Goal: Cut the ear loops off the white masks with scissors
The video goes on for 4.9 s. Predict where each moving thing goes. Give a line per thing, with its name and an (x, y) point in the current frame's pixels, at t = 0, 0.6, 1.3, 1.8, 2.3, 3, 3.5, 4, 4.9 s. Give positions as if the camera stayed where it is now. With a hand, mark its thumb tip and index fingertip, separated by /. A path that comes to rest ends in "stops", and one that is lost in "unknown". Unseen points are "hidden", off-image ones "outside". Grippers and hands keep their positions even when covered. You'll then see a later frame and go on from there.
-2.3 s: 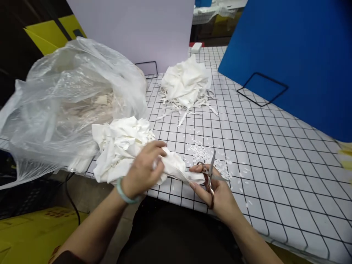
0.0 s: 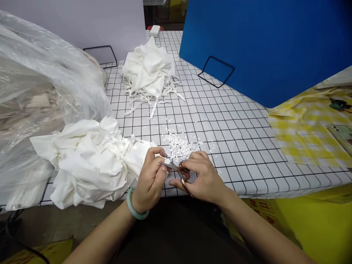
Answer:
copper-handled scissors: (178, 169) (181, 169) (197, 164) hidden hidden hidden hidden outside (168, 66)
white fabric mask: (142, 156) (142, 156) (149, 160) (187, 142) (203, 70) (288, 23) (245, 138) (202, 160) (145, 63)
left hand: (164, 164)/(171, 172) (172, 164)/(178, 173) (187, 179)/(191, 180) (118, 116)/(127, 122) (168, 93)/(172, 64) (231, 106)/(252, 71) (153, 169)/(158, 173) (108, 155)/(106, 157) (127, 92)/(127, 72)
right hand: (168, 182)/(186, 179) (171, 181)/(192, 182) (176, 179)/(181, 162) (213, 113)/(229, 82) unknown

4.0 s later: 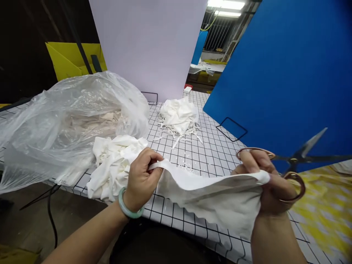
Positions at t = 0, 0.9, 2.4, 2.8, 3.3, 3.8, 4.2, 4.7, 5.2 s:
copper-handled scissors: (294, 160) (201, 120) (177, 232) (168, 155) (169, 171) (169, 184) (183, 200) stops
white fabric mask: (215, 197) (182, 110) stops
white fabric mask: hidden hidden (136, 159) (141, 168) (142, 170) (138, 169) (146, 173) (148, 173) (150, 173)
left hand: (159, 163)/(162, 164) (173, 129)/(176, 118) (150, 177)/(148, 174) (153, 182)/(152, 178) (155, 189)/(154, 197) (157, 172)/(163, 183) (172, 186)/(177, 197) (175, 189)/(178, 200) (178, 191)/(182, 204)
right hand: (252, 174)/(263, 166) (189, 123)/(192, 120) (163, 252)/(169, 237) (155, 163)/(160, 158) (164, 177)/(163, 172) (153, 193)/(158, 191) (171, 213)/(184, 212) (172, 211)/(188, 215) (175, 209)/(190, 216)

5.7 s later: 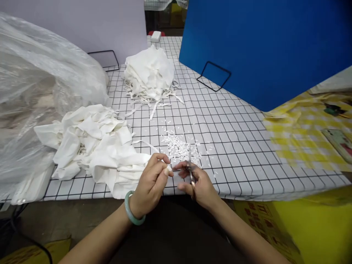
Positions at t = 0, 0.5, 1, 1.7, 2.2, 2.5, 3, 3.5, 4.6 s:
copper-handled scissors: (190, 169) (200, 180) (184, 186) (154, 157) (147, 133) (139, 135) (132, 141) (165, 172) (175, 174)
white fabric mask: (120, 167) (149, 181) (139, 179) (137, 179) (140, 185) (139, 188) (131, 191) (110, 185) (123, 181)
left hand: (169, 168)/(176, 177) (124, 161)/(129, 158) (133, 147)/(147, 146) (128, 142)/(129, 141) (120, 178)/(130, 187) (113, 178)/(129, 192) (120, 165)/(134, 172) (145, 169)/(154, 178) (161, 171)/(169, 179)
right hand: (174, 185)/(175, 173) (173, 195)/(180, 191) (166, 203)/(169, 197) (136, 165)/(144, 155) (132, 157)/(133, 151) (130, 164)/(130, 160) (116, 172)/(127, 169) (155, 192)/(173, 185) (164, 187)/(185, 188)

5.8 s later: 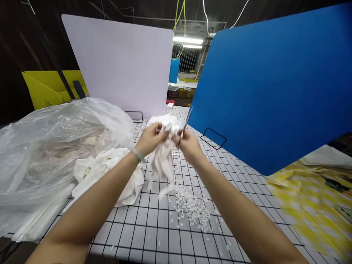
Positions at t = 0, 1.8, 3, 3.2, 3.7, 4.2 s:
copper-handled scissors: (185, 127) (178, 191) (178, 187) (172, 180) (167, 207) (182, 234)
white fabric mask: (166, 147) (167, 125) stops
white fabric mask: hidden (135, 185) (143, 197) (142, 199) (136, 192) (143, 197)
left hand: (167, 131)/(166, 133) (151, 203)/(147, 208) (141, 219)/(142, 214) (143, 227)/(141, 242) (155, 208)/(162, 224) (166, 222)/(173, 232)
right hand: (170, 134)/(174, 133) (162, 200)/(170, 197) (162, 200)/(168, 190) (156, 196)/(163, 187) (153, 221)/(159, 215) (172, 254)/(187, 250)

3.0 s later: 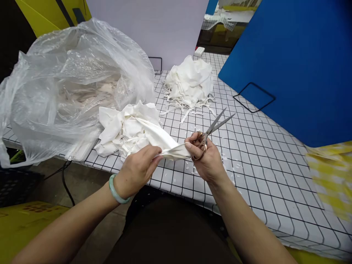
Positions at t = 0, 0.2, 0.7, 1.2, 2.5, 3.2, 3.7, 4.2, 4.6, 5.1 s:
copper-handled scissors: (206, 135) (202, 126) (187, 153) (199, 175) (208, 182) (214, 169) (200, 166) (197, 150) (187, 164) (195, 176)
white fabric mask: (164, 141) (164, 141) (157, 134) (162, 141) (167, 147) (171, 159) (166, 155) (171, 154) (165, 140) (174, 144)
left hand: (162, 158)/(163, 155) (165, 163)/(163, 174) (180, 150)/(185, 164) (188, 163)/(193, 172) (202, 171)/(207, 180) (162, 166)/(168, 166) (152, 156)/(153, 160) (171, 167)/(174, 176) (178, 155)/(184, 165) (189, 170)/(190, 180)
right hand: (186, 145)/(192, 139) (182, 139)/(187, 134) (173, 161)/(178, 158) (188, 186)/(203, 187) (197, 185)/(215, 197) (191, 174)/(201, 168) (179, 171)/(187, 161) (178, 156)/(183, 150) (170, 171)/(175, 169) (183, 188)/(196, 187)

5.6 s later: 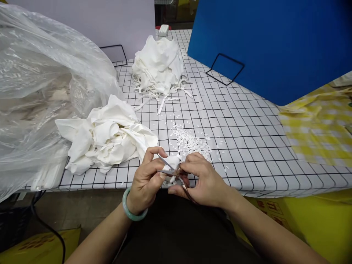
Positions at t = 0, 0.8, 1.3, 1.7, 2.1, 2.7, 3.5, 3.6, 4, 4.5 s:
copper-handled scissors: (177, 173) (191, 174) (196, 169) (192, 161) (211, 3) (138, 126) (175, 172) (180, 167) (156, 155) (167, 125)
white fabric mask: (146, 142) (152, 144) (156, 167) (145, 157) (163, 60) (155, 60) stops
white fabric mask: hidden hidden hidden hidden hidden (119, 129) (145, 155) (148, 155) (142, 152) (148, 156)
left hand: (166, 171)/(170, 180) (186, 168)/(189, 178) (135, 160)/(137, 163) (113, 143)/(121, 143) outside/(153, 3) (126, 147)/(131, 145) (117, 152)/(128, 142) (120, 156)/(130, 151) (131, 154)/(132, 159) (136, 161)/(146, 171)
right hand: (165, 190)/(188, 185) (179, 180)/(199, 186) (180, 180)/(186, 163) (168, 174)/(174, 166) (175, 38)/(185, 26) (133, 133)/(141, 125) (158, 193)/(167, 182) (161, 183)/(170, 175) (142, 157)/(150, 153) (153, 145)/(159, 143)

